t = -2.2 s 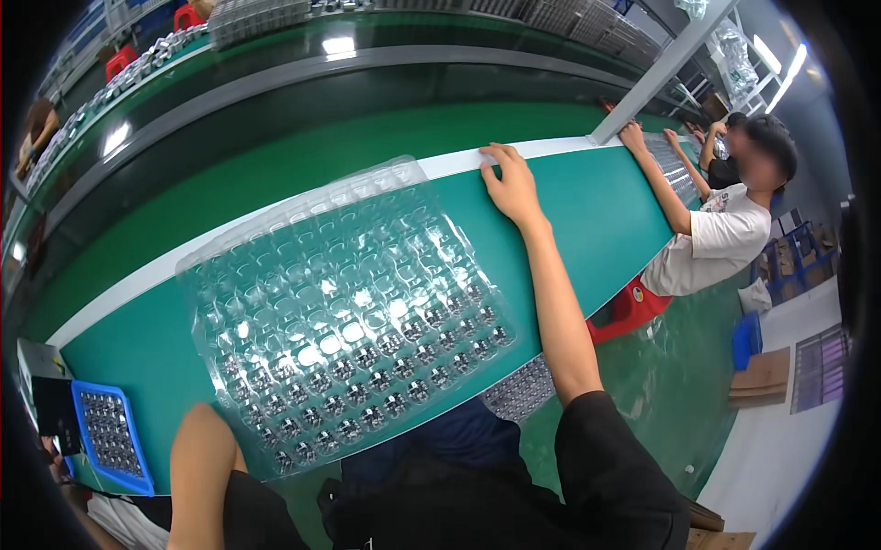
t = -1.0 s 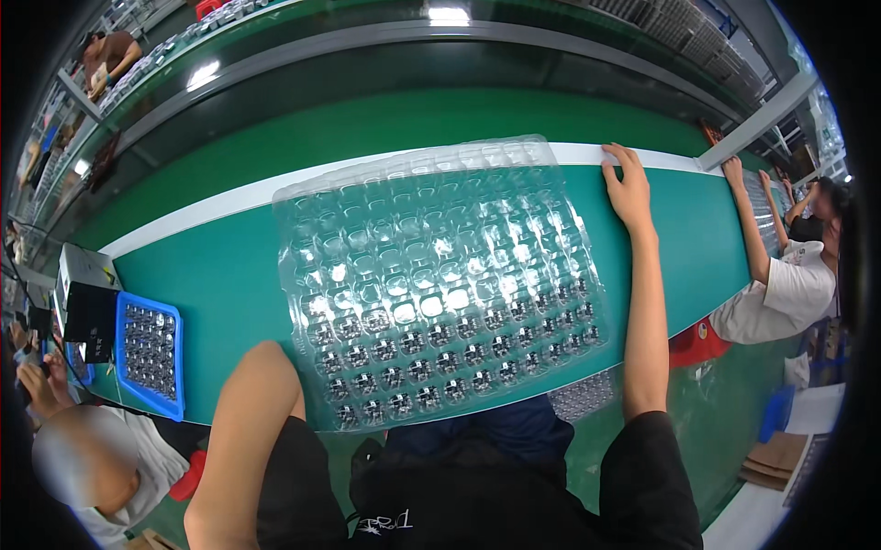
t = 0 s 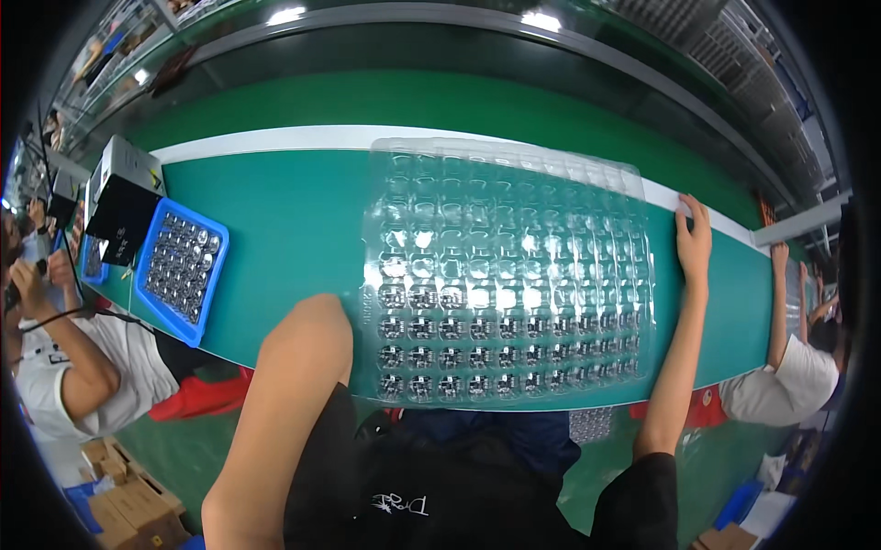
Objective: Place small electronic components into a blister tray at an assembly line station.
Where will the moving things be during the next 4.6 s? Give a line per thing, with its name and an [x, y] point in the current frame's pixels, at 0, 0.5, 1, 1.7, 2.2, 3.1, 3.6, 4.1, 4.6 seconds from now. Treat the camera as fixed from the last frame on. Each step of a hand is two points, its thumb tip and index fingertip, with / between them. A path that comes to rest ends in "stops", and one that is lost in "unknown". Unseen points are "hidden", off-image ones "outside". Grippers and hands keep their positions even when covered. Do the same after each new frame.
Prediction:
left hand: outside [392, 461]/[398, 426] [323, 270]/[324, 261] [348, 346]/[352, 295] [318, 387]/[319, 341] [294, 396]/[291, 386] [415, 477]/[413, 478] [440, 544]/[465, 548] [353, 299]/[349, 307]
right hand: [682, 209]/[682, 197] [434, 373]/[416, 318] [481, 376]/[465, 322] [488, 371]/[467, 322] unknown

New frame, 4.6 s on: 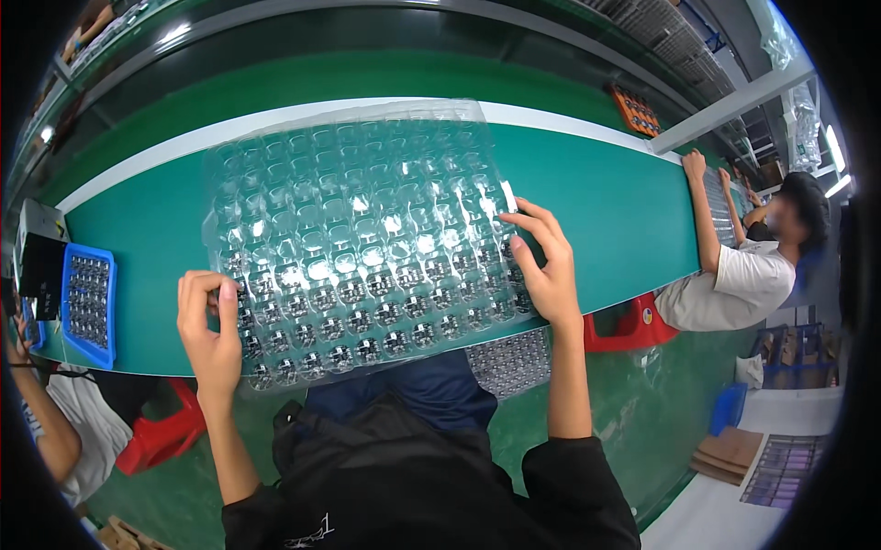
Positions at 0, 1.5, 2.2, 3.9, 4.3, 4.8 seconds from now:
small black and silver component: hidden [563, 143] [561, 123] [566, 120] [585, 116] [586, 118]
small black and silver component: [231, 263] [231, 257] [230, 236] [296, 129] [502, 68] [515, 59]
left hand: [223, 285]/[223, 294] [224, 280]/[214, 260] [227, 262]/[224, 237] [316, 115]/[311, 107] [536, 71]/[535, 69] [540, 54]/[532, 50]
right hand: [516, 240]/[508, 220] [574, 143]/[563, 141] [569, 118]/[562, 121] [569, 126]/[568, 125] [588, 128]/[588, 123] [588, 128]/[591, 124]

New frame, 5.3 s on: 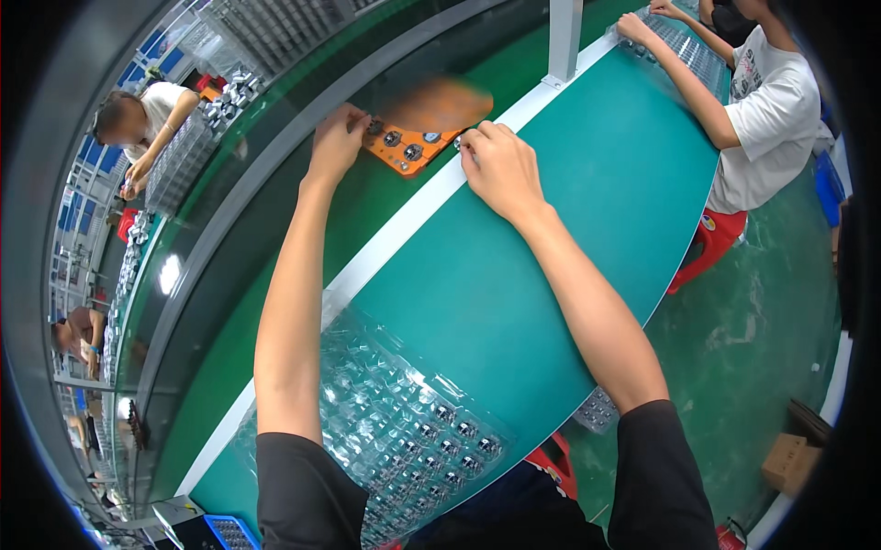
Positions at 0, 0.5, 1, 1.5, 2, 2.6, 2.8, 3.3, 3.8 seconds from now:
small black and silver component: [458, 142] [458, 145] [445, 151] [370, 187] [349, 210] [333, 230] [333, 233] [319, 250] [294, 287]
small black and silver component: [373, 126] [361, 136] stops
left hand: [365, 118]/[359, 118] [359, 131]/[352, 133] [349, 137]/[342, 138] [196, 404]/[207, 396] [221, 450]/[231, 446] [223, 449]/[232, 446] [224, 448]/[233, 445] [225, 444]/[235, 440] [225, 439]/[233, 434]
right hand: [470, 149]/[468, 145] [467, 150]/[467, 147] [463, 149]/[465, 145] [422, 152]/[426, 144] [403, 155]/[402, 148] [388, 170]/[385, 163] [386, 170]/[383, 166] [379, 180]/[379, 175] [346, 188]/[347, 172]

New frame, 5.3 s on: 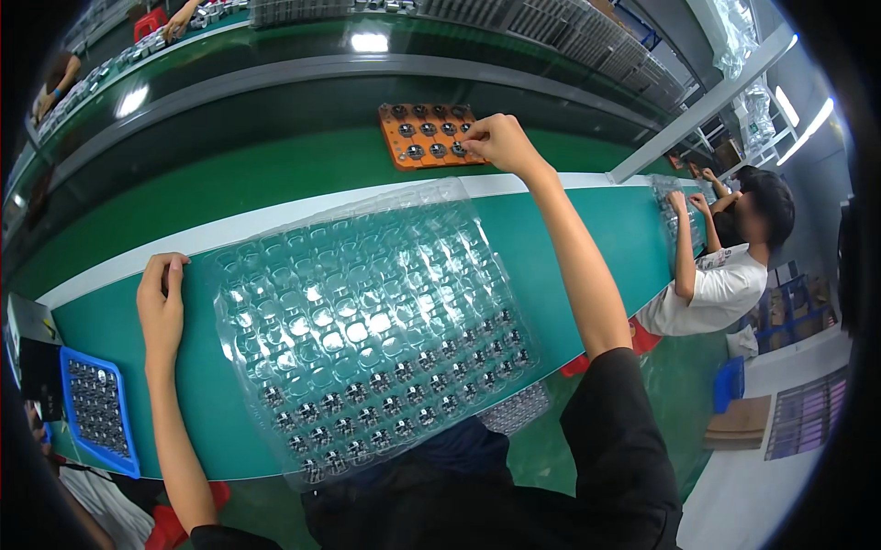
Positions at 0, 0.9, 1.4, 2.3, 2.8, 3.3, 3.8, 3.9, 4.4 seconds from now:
small black and silver component: [458, 148] [437, 150] [392, 152] stops
small black and silver component: [273, 396] [273, 396] [273, 396] [273, 396] [268, 399] [395, 107] [378, 112] [375, 111] [357, 109]
left hand: [175, 260]/[180, 265] [177, 260]/[181, 262] [177, 258]/[182, 260] [189, 257]/[188, 253] [192, 264]/[193, 259] [191, 271]/[192, 269] [192, 271]/[194, 269] [191, 272]/[193, 270] [184, 274]/[186, 272]
right hand: [467, 145]/[466, 140] [444, 147]/[439, 142] [509, 158]/[515, 174] [372, 413]/[366, 394] [282, 393]/[285, 386] [398, 101]/[398, 102] [383, 109]/[382, 108] [380, 108]/[379, 108] [358, 106]/[358, 106]

